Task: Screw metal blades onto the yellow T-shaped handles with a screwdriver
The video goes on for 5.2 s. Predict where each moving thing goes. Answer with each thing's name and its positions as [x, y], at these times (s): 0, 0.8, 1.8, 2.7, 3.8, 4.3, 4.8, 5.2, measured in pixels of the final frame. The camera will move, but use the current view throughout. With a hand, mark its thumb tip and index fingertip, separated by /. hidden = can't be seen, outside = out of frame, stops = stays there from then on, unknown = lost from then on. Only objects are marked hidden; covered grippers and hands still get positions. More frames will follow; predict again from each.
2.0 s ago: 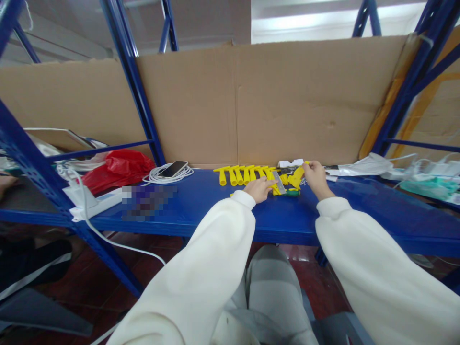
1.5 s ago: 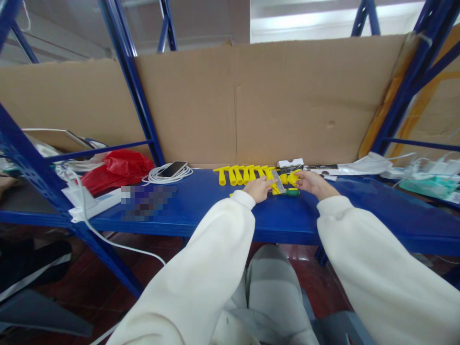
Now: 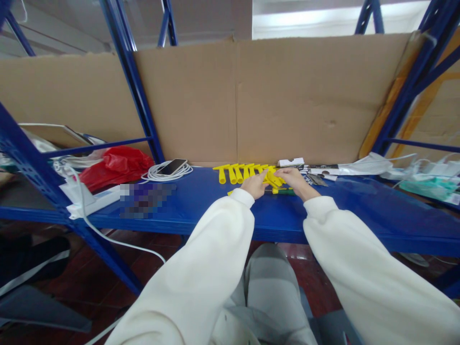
yellow T-shaped handle: [267, 179] [267, 179] [271, 182] [277, 187] stops
metal blade: hidden hidden [279, 179] [286, 185] [288, 187] [288, 187] [287, 187] [288, 192]
left hand: [266, 183]/[268, 169] [266, 183]/[268, 168] [268, 184]/[275, 178] [273, 189]/[281, 184] [275, 191]/[284, 186] stops

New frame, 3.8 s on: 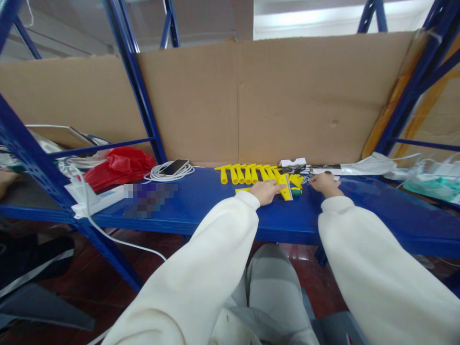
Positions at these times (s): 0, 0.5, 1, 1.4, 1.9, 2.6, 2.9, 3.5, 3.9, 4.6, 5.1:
yellow T-shaped handle: [280, 189] [280, 189] [280, 188] [280, 189] [281, 190] [280, 190] [278, 186] [275, 181] [273, 181] [267, 168] [257, 188]
yellow plastic clamp plate: hidden hidden hidden hidden hidden hidden hidden [280, 182] [278, 182] [270, 164] [265, 168]
left hand: [277, 191]/[285, 186] [277, 191]/[285, 187] [277, 192]/[285, 187] [277, 192]/[285, 187] [276, 192]/[285, 188] [275, 191]/[285, 186] [274, 189]/[283, 183] [272, 185]/[276, 174] [268, 186]/[273, 175] [266, 170]/[269, 159] [267, 177]/[265, 173]
right hand: [310, 181]/[309, 182] [309, 182]/[307, 183] [300, 182]/[298, 184] [281, 178]/[284, 180] [281, 181]/[282, 183] [281, 179]/[280, 177] [282, 176]/[282, 171] [278, 178]/[275, 173] [277, 177]/[276, 176] [311, 182]/[309, 183] [310, 183]/[307, 183]

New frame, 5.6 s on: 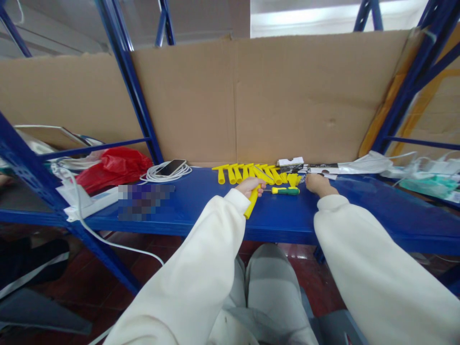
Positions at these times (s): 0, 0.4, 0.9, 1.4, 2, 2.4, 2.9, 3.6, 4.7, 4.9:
yellow plastic clamp plate: [262, 175] [262, 176] [263, 176] [263, 176] [266, 177] [267, 177] [264, 172] [253, 173] stops
green and yellow screwdriver: [283, 191] [283, 191] [283, 191] [283, 191] [283, 191] [283, 191] [283, 191] [284, 176] [292, 165] [292, 165]
right hand: [308, 182]/[305, 181] [306, 183]/[303, 181] [305, 184]/[300, 183] [276, 178]/[280, 174] [271, 183]/[276, 177] [273, 181]/[275, 176] [272, 173]/[274, 175] [279, 181]/[284, 180] [287, 158]/[295, 163] [287, 158]/[295, 162]

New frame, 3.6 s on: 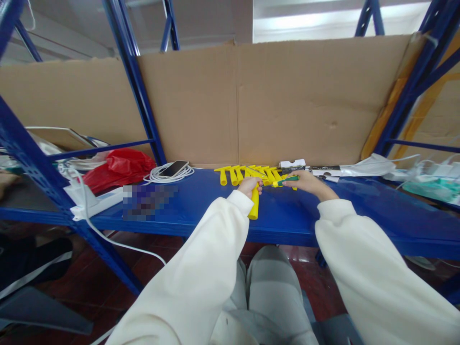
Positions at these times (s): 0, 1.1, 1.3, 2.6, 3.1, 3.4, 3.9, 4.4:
green and yellow screwdriver: [286, 178] [294, 168] [294, 168] [287, 171] stops
right hand: [281, 183]/[286, 182] [289, 160]/[297, 165] [289, 160]/[297, 165] [291, 163]/[295, 164] stops

